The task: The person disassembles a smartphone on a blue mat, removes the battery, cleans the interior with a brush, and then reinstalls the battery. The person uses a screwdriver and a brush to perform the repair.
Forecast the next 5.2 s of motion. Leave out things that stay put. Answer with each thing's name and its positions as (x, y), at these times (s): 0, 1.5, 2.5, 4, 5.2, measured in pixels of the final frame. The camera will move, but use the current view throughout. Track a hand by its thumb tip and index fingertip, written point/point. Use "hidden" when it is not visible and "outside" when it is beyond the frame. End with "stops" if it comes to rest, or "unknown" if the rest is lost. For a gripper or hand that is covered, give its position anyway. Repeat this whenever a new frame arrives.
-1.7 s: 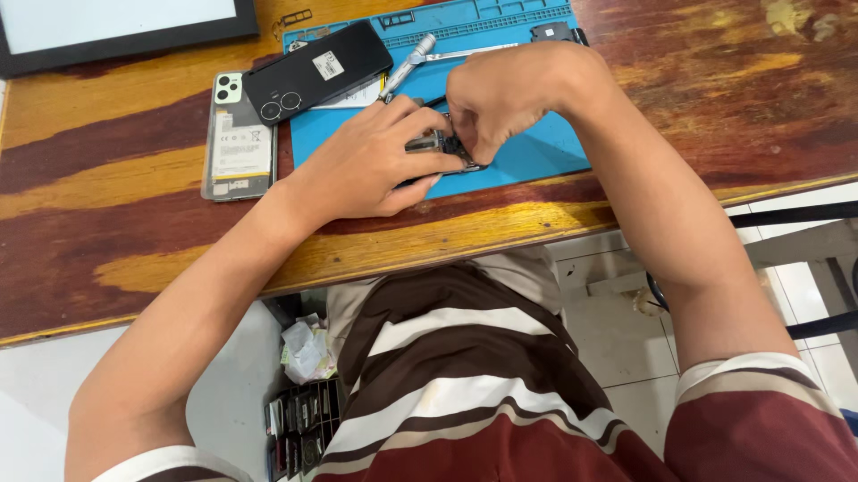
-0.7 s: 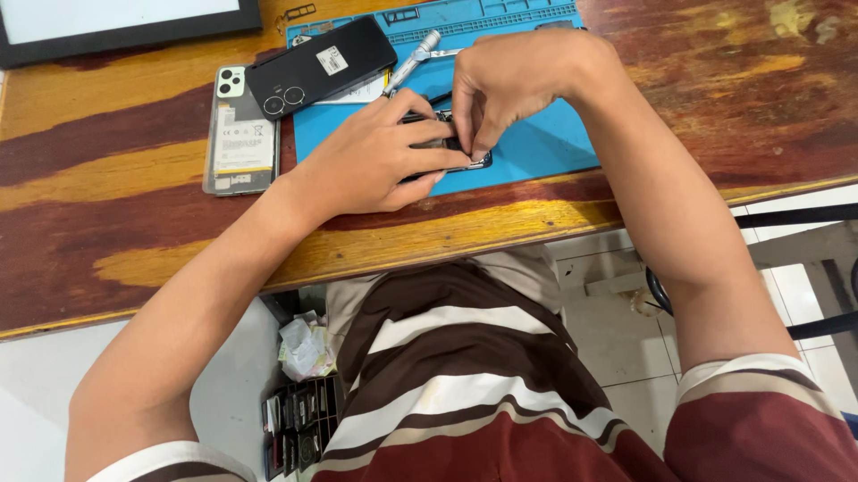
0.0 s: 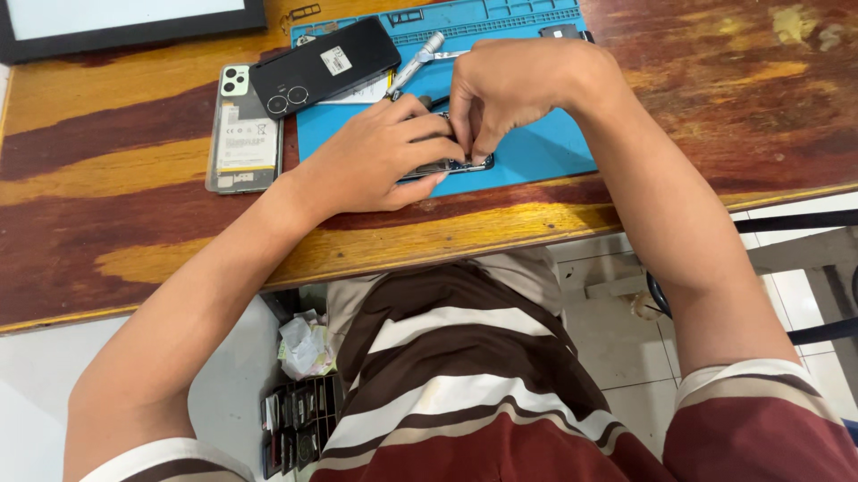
opened smartphone with exposed circuit board: (432, 147) (419, 146) (422, 147) (400, 53) (384, 83)
left hand: (437, 184)/(463, 157) (442, 181)/(422, 113) (443, 185)/(412, 117) (375, 39)/(387, 4) (408, 62)/(380, 18)
right hand: (484, 158)/(467, 151) (493, 172)/(475, 100) (491, 174)/(476, 99) (444, 50)/(441, 42) (432, 61)/(429, 76)

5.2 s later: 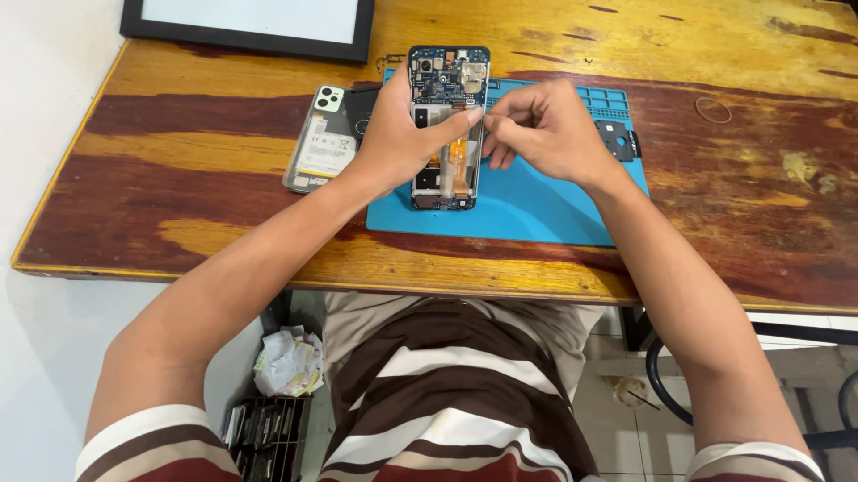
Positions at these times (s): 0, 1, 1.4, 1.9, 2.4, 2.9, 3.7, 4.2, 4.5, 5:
left hand: (477, 117)/(461, 79) (477, 122)/(468, 102) (474, 119)/(468, 103) (479, 122)/(474, 102) (481, 124)/(475, 104) (481, 128)/(475, 106) (481, 119)/(474, 105) (482, 121)/(471, 94) stops
right hand: (490, 121)/(484, 133) (492, 120)/(488, 148) (491, 117)/(487, 117) (494, 112)/(490, 118) (496, 110)/(492, 116) (500, 110)/(496, 120) stops

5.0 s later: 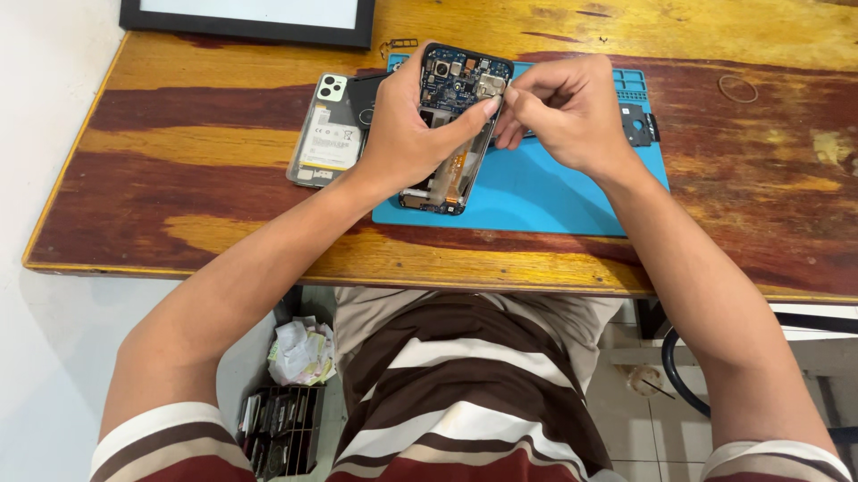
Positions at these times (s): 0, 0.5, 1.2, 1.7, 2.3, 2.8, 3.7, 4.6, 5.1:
left hand: (492, 107)/(475, 75) (490, 104)/(473, 70) (491, 106)/(473, 76) (491, 107)/(471, 73) (491, 110)/(473, 74) (485, 100)/(461, 60) (481, 85)/(456, 85) stops
right hand: (512, 91)/(505, 108) (516, 74)/(506, 102) (515, 80)/(501, 93) (515, 81)/(501, 93) (515, 80)/(502, 92) (511, 83)/(498, 94) stops

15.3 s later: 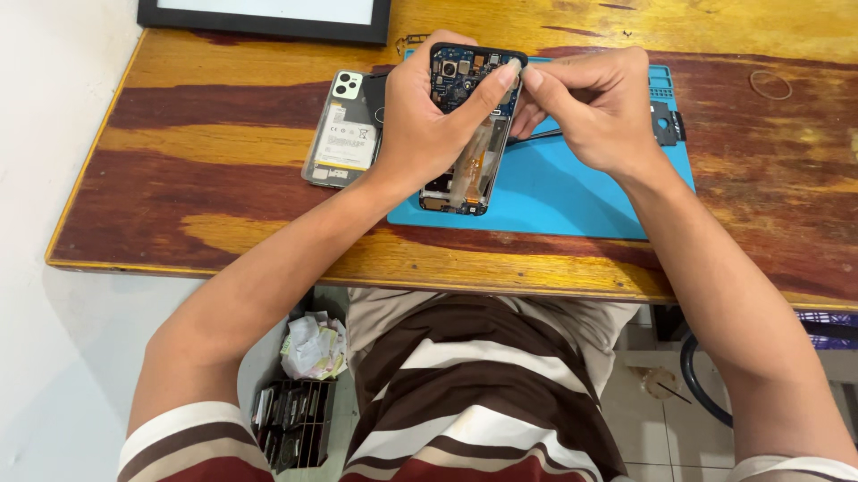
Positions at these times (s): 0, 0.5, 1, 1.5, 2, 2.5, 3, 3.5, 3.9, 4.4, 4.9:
opened smartphone with exposed circuit board: (468, 129) (467, 130) (463, 131) (455, 133) (445, 132) (446, 134) (443, 135) (451, 136) (456, 134) stops
small black cleaning brush: (546, 134) (546, 134) (546, 134) (556, 134) (565, 63) (514, 115) (484, 168) (487, 158) (468, 167) (458, 173) (463, 176)
left hand: (509, 76)/(488, 70) (508, 76)/(486, 69) (500, 66)/(480, 74) (467, 42)/(480, 51) (390, 2)/(457, 46) (397, 12)/(461, 42) (425, 32)/(466, 48) (418, 44)/(473, 49) (442, 82)/(482, 41) (441, 80)/(478, 42) (440, 135)/(486, 48)
right hand: (531, 72)/(513, 87) (527, 68)/(515, 100) (550, 48)/(527, 75) (532, 115)/(521, 78) (558, 75)/(556, 67) (518, 122)/(525, 129) (487, 194)/(455, 160) (479, 173)/(484, 153) (463, 180)/(452, 120) (464, 183)/(452, 115) (467, 171)/(454, 121)

